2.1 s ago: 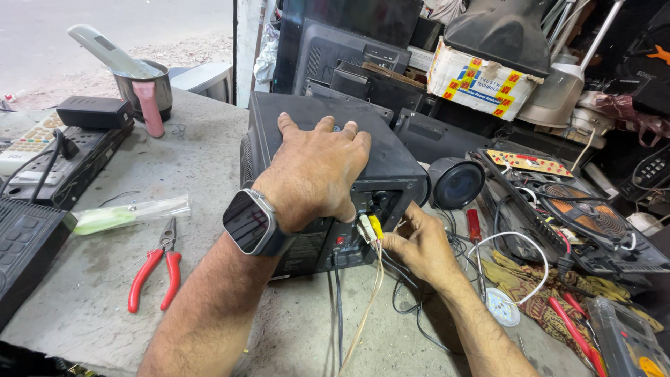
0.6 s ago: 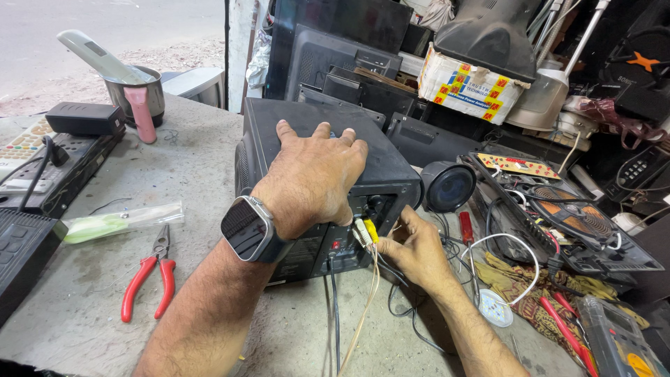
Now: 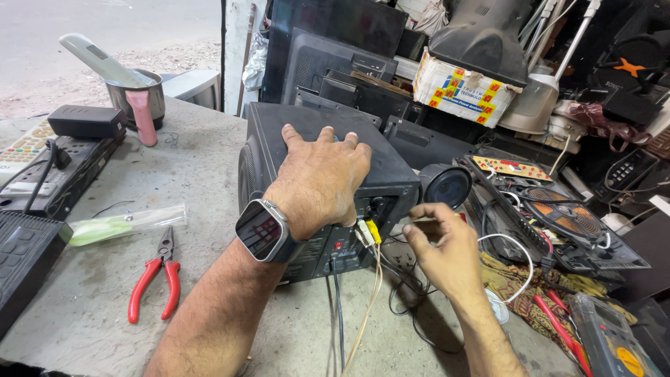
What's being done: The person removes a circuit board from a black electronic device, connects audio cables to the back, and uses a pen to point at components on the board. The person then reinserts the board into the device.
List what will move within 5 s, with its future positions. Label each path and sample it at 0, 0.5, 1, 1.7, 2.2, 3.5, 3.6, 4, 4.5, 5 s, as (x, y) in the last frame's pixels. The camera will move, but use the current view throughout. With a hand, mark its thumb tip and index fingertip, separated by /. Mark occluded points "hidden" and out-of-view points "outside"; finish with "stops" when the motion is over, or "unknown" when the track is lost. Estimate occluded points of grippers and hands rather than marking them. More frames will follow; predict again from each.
right hand: (405, 226)/(412, 214) (367, 220)/(382, 222) (364, 220)/(381, 218) (364, 216)/(381, 220) (370, 212)/(386, 208) (366, 208)/(383, 214) (360, 219)/(384, 221) (360, 218)/(383, 223) (363, 221)/(381, 223) (361, 225)/(383, 223)

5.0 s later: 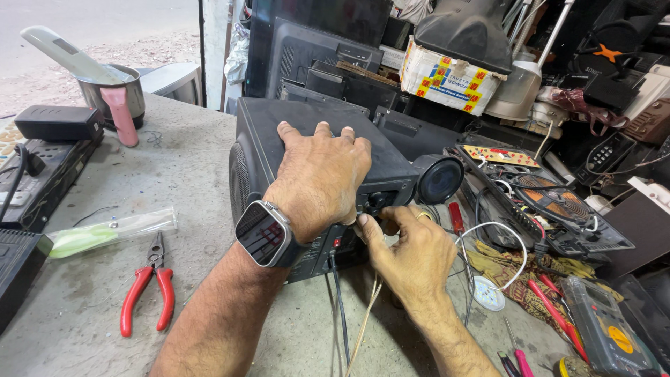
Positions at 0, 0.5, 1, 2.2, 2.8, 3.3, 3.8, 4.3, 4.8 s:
right hand: (363, 221)/(385, 217) (399, 216)/(409, 221) (400, 220)/(407, 227) (370, 200)/(386, 202) (370, 199)/(383, 201) (374, 206)/(384, 205) (376, 208)/(389, 204) (414, 207)/(420, 210) (431, 208)/(435, 214)

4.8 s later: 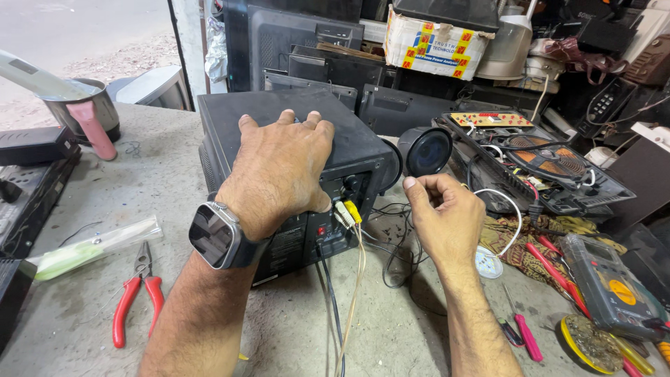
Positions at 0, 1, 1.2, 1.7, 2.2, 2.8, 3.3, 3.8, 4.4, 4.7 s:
left hand: (319, 209)/(320, 137) (315, 204)/(317, 133) (315, 202)/(317, 135) (313, 203)/(319, 136) (315, 203)/(317, 134) (317, 208)/(318, 135) (323, 209)/(324, 130) (327, 209)/(320, 139) (329, 213)/(328, 130) (296, 215)/(310, 126)
right hand: (410, 181)/(416, 187) (387, 190)/(389, 184) (386, 189)/(386, 181) (363, 205)/(368, 184) (360, 208)/(373, 199) (358, 209)/(377, 200) (358, 210)/(378, 201) (356, 214)/(382, 204) (358, 217)/(384, 206) (337, 228)/(369, 220)

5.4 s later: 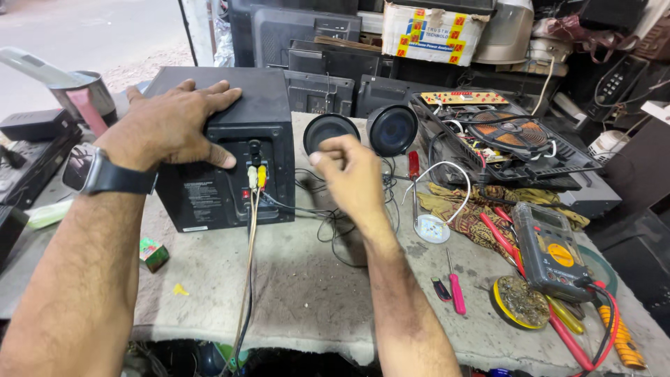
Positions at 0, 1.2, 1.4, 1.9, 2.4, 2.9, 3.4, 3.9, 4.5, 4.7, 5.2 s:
left hand: (230, 170)/(235, 91) (230, 168)/(225, 91) (232, 170)/(218, 86) (226, 171)/(216, 90) stops
right hand: (317, 158)/(323, 150) (447, 156)/(431, 168) (446, 157)/(430, 169) (455, 154)/(437, 167) (458, 154)/(438, 166) (456, 153)/(437, 166) (457, 154)/(439, 166) (460, 154)/(440, 165) (458, 153)/(440, 166) stops

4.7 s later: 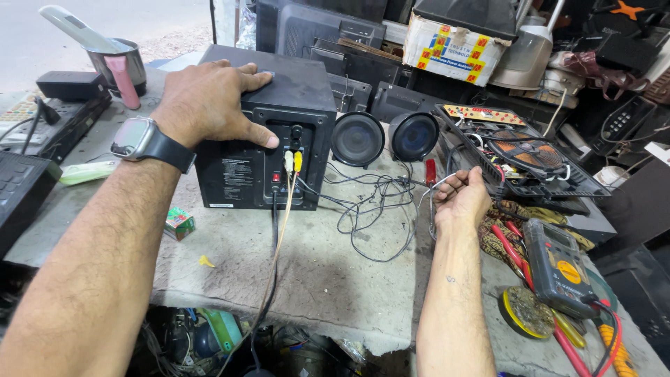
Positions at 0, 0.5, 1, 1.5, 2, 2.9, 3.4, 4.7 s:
black connector panel with green circuit board: (289, 164) (289, 164) (289, 164) (289, 164) (289, 164) (289, 164) (289, 164) (306, 177)
left hand: (270, 153)/(265, 76) (272, 153)/(267, 75) (272, 150)/(264, 72) (282, 143)/(258, 77) (295, 140)/(262, 77) (291, 130)/(260, 79) (286, 125)/(260, 76) (281, 138)/(273, 121)
right hand: (481, 166)/(463, 176) (477, 165)/(458, 174) (456, 158)/(439, 169) (427, 145)/(416, 165) (402, 167)/(406, 187) (389, 170)/(396, 190) (329, 175)/(346, 172) (329, 204)/(353, 203)

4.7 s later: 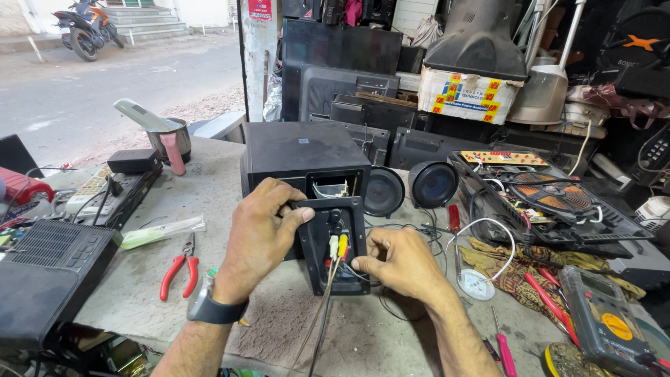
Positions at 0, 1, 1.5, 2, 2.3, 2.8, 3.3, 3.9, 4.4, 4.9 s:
black connector panel with green circuit board: (334, 246) (323, 228) (303, 227) (287, 227) (280, 220) (280, 220) (277, 219) (287, 227) stops
left hand: (310, 211)/(303, 195) (274, 230)/(281, 221) (277, 232)/(275, 218) (271, 232)/(273, 218) stops
right hand: (357, 264)/(380, 263) (355, 281)/(356, 263) (433, 365)/(426, 292) (331, 329)/(367, 245) (290, 316)/(315, 226) (291, 305)/(311, 225) (284, 296)/(301, 218) (305, 277)/(324, 203) (306, 284)/(324, 213) (298, 285)/(315, 219)

